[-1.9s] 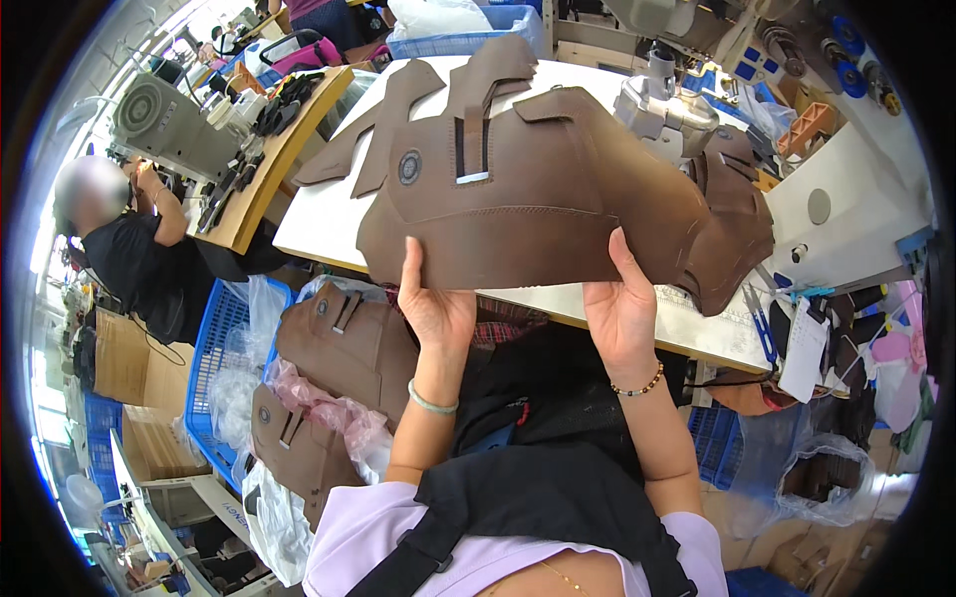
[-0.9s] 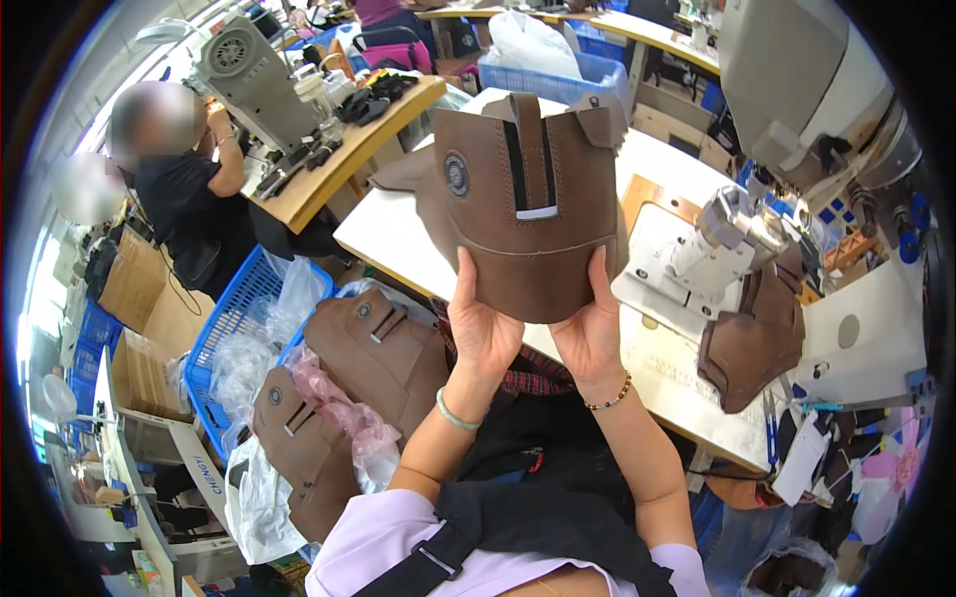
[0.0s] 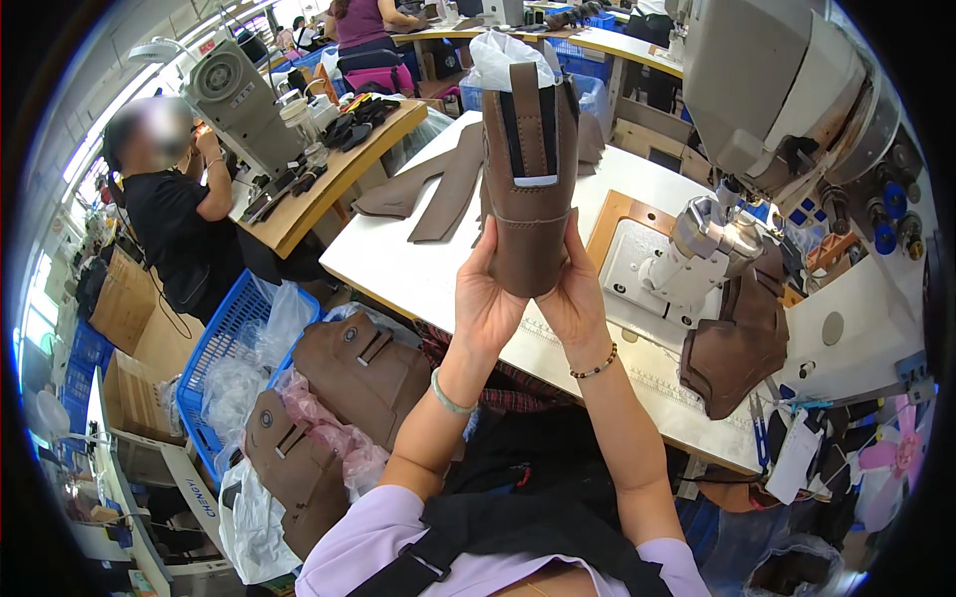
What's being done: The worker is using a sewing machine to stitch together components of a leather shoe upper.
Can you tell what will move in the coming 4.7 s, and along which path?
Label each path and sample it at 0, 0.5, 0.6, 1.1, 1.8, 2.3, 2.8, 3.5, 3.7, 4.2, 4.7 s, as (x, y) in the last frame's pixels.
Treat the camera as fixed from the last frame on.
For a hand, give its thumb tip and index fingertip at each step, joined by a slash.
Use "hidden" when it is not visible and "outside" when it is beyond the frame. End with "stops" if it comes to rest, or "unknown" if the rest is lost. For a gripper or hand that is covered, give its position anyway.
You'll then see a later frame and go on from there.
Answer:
brown leather shoe upper with stitched heel strip: (530, 194) (541, 198) (540, 198) (414, 239) (371, 388) (454, 403) stops
long brown leather strip: (540, 165) (540, 165) (540, 165) (540, 165) (540, 165) (540, 165) (539, 176) (591, 274) (587, 274) (604, 289) (675, 290)
brown leather panel with round badge: (742, 328) (742, 328) (742, 328) (742, 328) (742, 328) (742, 328) (742, 328) (725, 341) (735, 335) (770, 342) (716, 349)
left hand: (481, 225)/(510, 204) (489, 224)/(520, 205) (490, 223)/(521, 205) (339, 244)/(349, 231) (320, 362)/(320, 363) (415, 221)/(408, 211) (547, 170)/(537, 145) (609, 240)/(605, 196) (617, 251)/(629, 198) (604, 209)/(596, 180) (649, 230)/(655, 220)
right hand: (577, 219)/(551, 202) (584, 223)/(562, 202) (589, 223)/(563, 201) (551, 415)/(530, 415) (616, 393)/(602, 389) (612, 395)/(596, 389) (777, 348)/(778, 334) (745, 252)/(784, 235) (775, 232)/(805, 227) (799, 309)/(798, 284) (729, 283)/(743, 274)

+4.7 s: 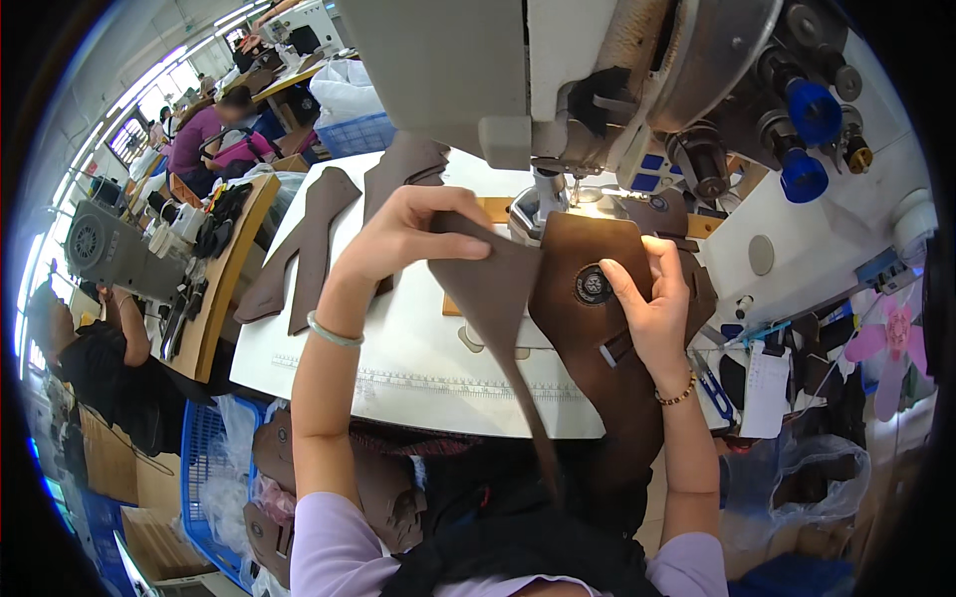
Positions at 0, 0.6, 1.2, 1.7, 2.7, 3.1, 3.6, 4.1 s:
long brown leather strip: (505, 336) (543, 344) (544, 344) (552, 347) (558, 341) stops
brown leather panel with round badge: (612, 343) (628, 330) (620, 336) (631, 339) (632, 333) (634, 338) (634, 337) (627, 325)
left hand: (477, 256)/(482, 239) (511, 259)/(551, 228) (523, 320)/(556, 260) (527, 332)/(569, 259) (527, 333)/(576, 246) (527, 330)/(576, 249) (516, 327)/(572, 249) (526, 324)/(568, 244)
right hand: (605, 264)/(622, 244) (624, 243)/(631, 233) (623, 257)/(639, 243) (625, 260)/(632, 243) (633, 262)/(635, 225) (633, 269)/(637, 227) (634, 271)/(639, 227) (631, 243)/(641, 230)

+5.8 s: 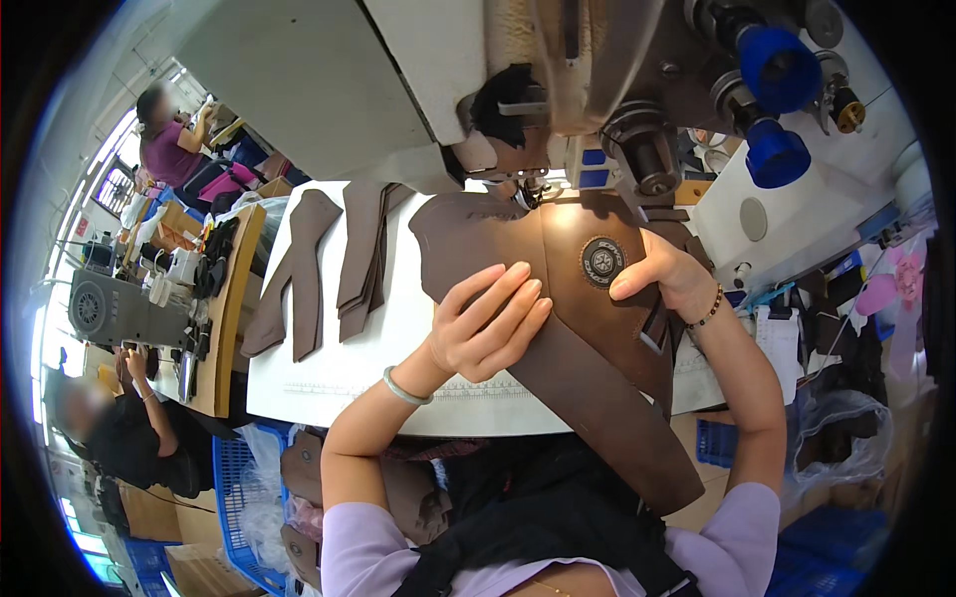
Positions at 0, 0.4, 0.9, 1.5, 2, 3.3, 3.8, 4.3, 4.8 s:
long brown leather strip: (553, 358) (557, 360) (554, 340) (562, 325) (560, 311) (576, 308) (574, 306) (557, 317) (538, 321)
brown leather panel with round badge: (615, 313) (624, 309) (624, 292) (624, 280) (628, 269) (639, 263) (640, 265) (630, 282) (612, 293)
left hand: (528, 310)/(539, 297) (531, 317)/(540, 304) (525, 300)/(538, 279) (523, 274)/(535, 251) (529, 273)/(535, 237) (523, 298)/(547, 258) (521, 291)/(545, 244) (522, 288)/(540, 241) (521, 299)/(543, 254)
right hand: (615, 291)/(576, 248) (614, 246)/(607, 236) (612, 226)/(609, 205) (612, 200)/(613, 168) (621, 192)/(633, 158) (634, 227)/(617, 175) (631, 223)/(640, 194) (627, 246)/(630, 198) (618, 258)/(617, 222)

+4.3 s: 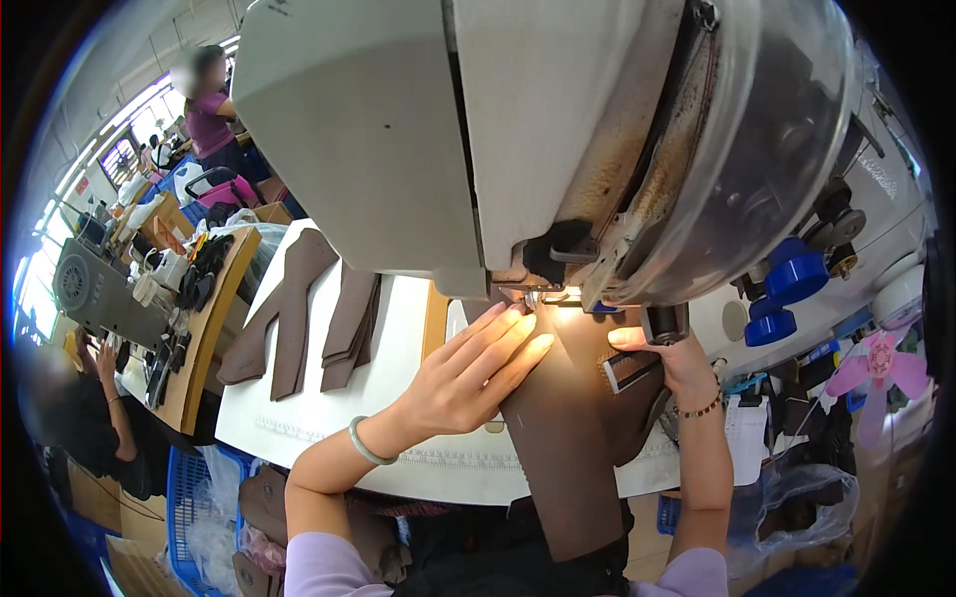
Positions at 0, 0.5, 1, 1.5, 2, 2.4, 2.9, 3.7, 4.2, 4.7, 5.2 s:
long brown leather strip: (545, 406) (527, 408) (498, 410) (506, 397) (509, 397) (507, 390) (505, 372) (498, 360) (493, 348) (498, 340) (503, 333)
brown leather panel with round badge: (612, 373) (596, 385) (585, 381) (588, 378) (591, 381) (594, 382) (592, 368) (587, 343) (584, 342) (584, 345) (584, 335)
left hand: (514, 375)/(539, 335) (512, 385)/(541, 348) (508, 394)/(536, 367) (509, 393)/(534, 373) (521, 386)/(536, 384) (524, 390)/(538, 391) (518, 377)/(534, 365) (503, 380)/(529, 337) (501, 385)/(526, 354) unknown
right hand: (615, 340)/(622, 294) (607, 354)/(609, 318) (595, 428)/(579, 368) (595, 429)/(578, 374) (596, 428)/(581, 375) (602, 391)/(599, 358) (599, 374)/(596, 347) (589, 362)/(580, 334) (586, 365)/(581, 341) (590, 360)/(589, 341) (597, 337)/(598, 304)

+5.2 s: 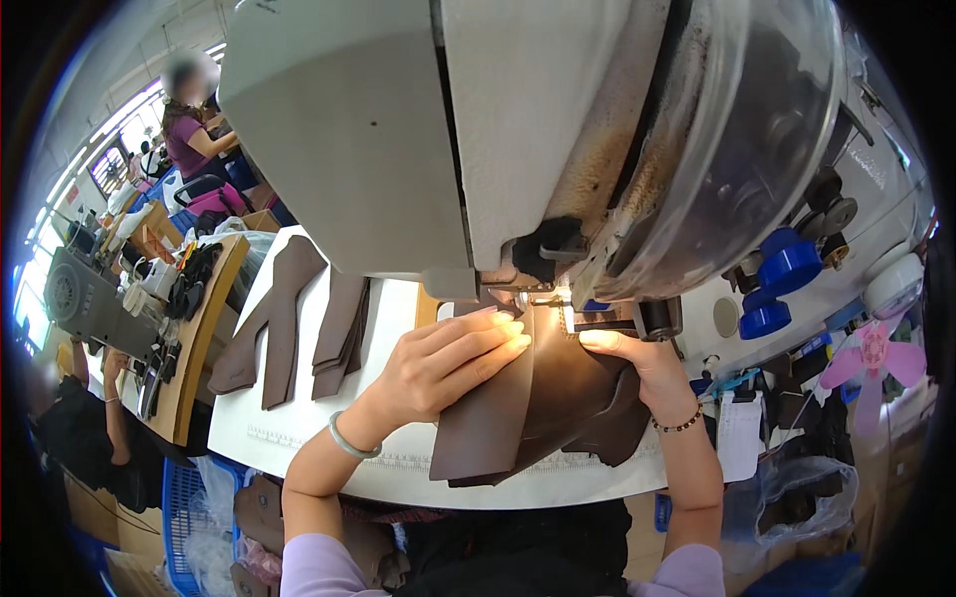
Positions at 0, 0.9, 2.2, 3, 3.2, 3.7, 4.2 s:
brown leather panel with round badge: (575, 336) (581, 360) (576, 367) stops
left hand: (488, 377)/(517, 335) (491, 367)/(491, 327) (483, 374)/(512, 343) (488, 395)/(507, 338) (487, 398)/(516, 362) (472, 393)/(513, 361) (476, 397)/(515, 362)
right hand: (588, 338)/(588, 305) (636, 427)/(595, 377) (568, 418)/(571, 375) (579, 388)/(576, 363) stops

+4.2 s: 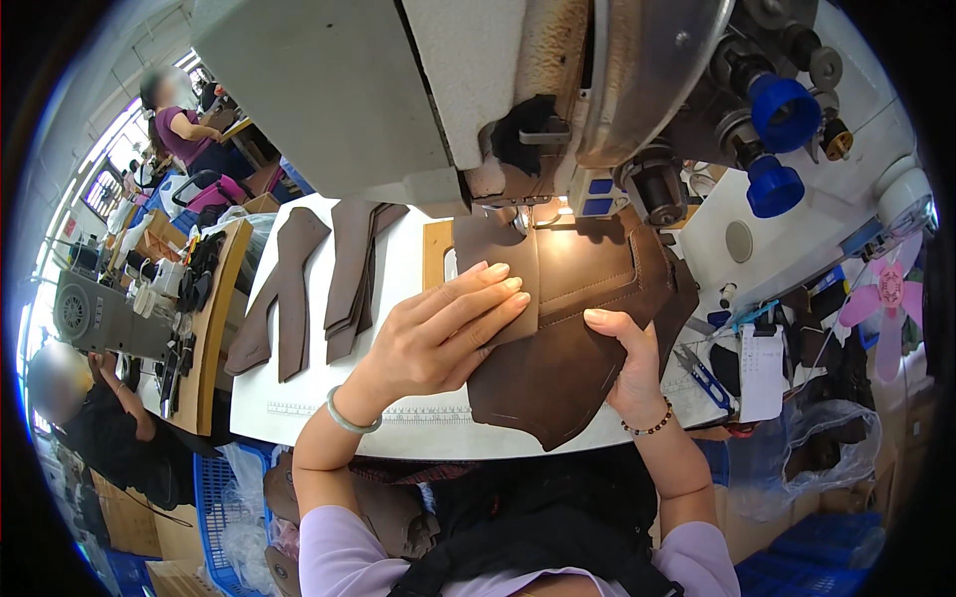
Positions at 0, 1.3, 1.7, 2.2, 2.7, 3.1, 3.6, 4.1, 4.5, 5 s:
long brown leather strip: (493, 257) (494, 247) (496, 243) (497, 247) (496, 242) (497, 241) (498, 250) (502, 246) stops
brown leather panel with round badge: (583, 291) (585, 281) (577, 276) (574, 281) (575, 278) stops
left hand: (487, 335)/(522, 292) (492, 318)/(520, 279) (493, 306)/(520, 266) (458, 312)/(511, 289) (485, 299)/(512, 279) (490, 302)/(511, 284) (497, 308)/(505, 298) (497, 298)/(510, 280) (499, 293)/(509, 276) (498, 289)/(513, 269)
right hand: (594, 316)/(586, 289) (595, 292)/(593, 270) (596, 272)/(592, 251) (580, 295)/(574, 271) (588, 292)/(582, 268) (588, 294)/(580, 277) (585, 291)/(579, 279) (600, 265)/(593, 255) (641, 216)/(640, 244) (617, 210)/(619, 250)

